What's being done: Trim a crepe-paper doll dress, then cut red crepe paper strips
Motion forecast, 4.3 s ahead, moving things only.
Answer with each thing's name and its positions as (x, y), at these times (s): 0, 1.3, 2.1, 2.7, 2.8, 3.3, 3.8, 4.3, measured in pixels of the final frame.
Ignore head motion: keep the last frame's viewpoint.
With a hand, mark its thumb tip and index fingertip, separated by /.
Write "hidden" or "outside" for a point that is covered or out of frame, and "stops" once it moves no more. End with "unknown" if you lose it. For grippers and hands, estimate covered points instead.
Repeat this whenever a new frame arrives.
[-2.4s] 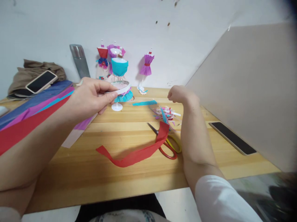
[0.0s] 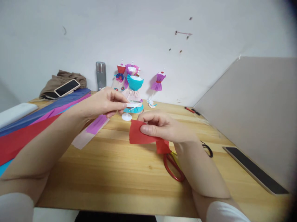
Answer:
red crepe paper strip: (149, 138) (153, 134) (152, 137) (151, 131) (147, 124) (151, 126) (147, 130) (144, 129)
white tape roll: (133, 103) hidden (136, 101) (134, 100) (134, 98) (134, 96) (132, 92) (135, 93)
right hand: (135, 134)/(144, 133) (137, 123)/(144, 128) (138, 128)/(139, 132) (140, 110)/(140, 114) (140, 109)/(141, 113) (139, 108)/(145, 110) (139, 106)/(142, 111) (140, 104)/(145, 107)

